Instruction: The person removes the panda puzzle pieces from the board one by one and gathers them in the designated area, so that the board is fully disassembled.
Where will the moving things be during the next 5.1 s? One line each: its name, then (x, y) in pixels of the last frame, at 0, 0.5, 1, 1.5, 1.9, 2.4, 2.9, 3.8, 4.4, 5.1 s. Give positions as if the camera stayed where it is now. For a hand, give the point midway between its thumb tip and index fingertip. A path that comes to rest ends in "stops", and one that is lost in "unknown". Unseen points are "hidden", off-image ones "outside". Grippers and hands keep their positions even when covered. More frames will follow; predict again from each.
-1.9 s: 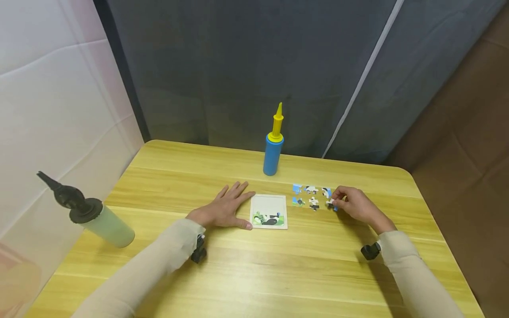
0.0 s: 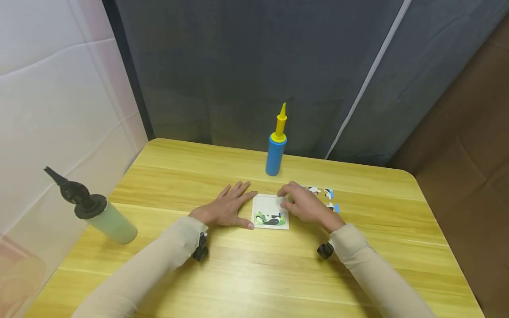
light green panda puzzle corner piece: (260, 218) (260, 218) (260, 217) (260, 217) (259, 217) (274, 220) (296, 218) (300, 219) hidden hidden
right hand: (268, 199) (249, 212) (248, 218) (246, 217) (245, 214) (262, 213) (284, 213) (288, 209) (271, 213) (260, 217)

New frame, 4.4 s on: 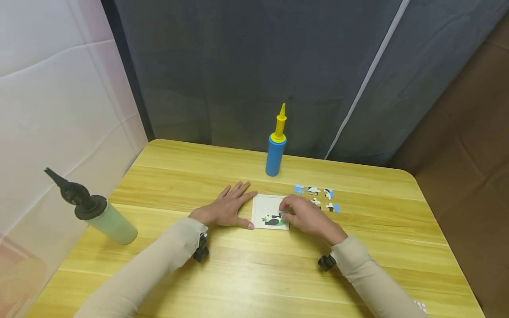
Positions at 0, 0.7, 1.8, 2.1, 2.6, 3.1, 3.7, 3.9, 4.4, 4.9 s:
black and green panda puzzle edge piece: (271, 221) (270, 220) (270, 220) (280, 219) (312, 219) (317, 221) stops
right hand: (270, 213) (259, 218) (260, 215) (271, 213) (302, 214) (308, 215) (307, 210) (300, 208) (279, 212) (268, 215)

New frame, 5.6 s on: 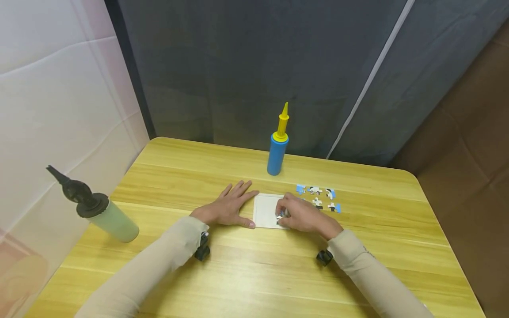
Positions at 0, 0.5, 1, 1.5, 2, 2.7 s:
green, black and white panda puzzle corner piece: (282, 218) (286, 217) (313, 215) (336, 221) stops
right hand: (267, 218) (273, 212) (301, 207) (322, 215) (322, 217) (321, 213)

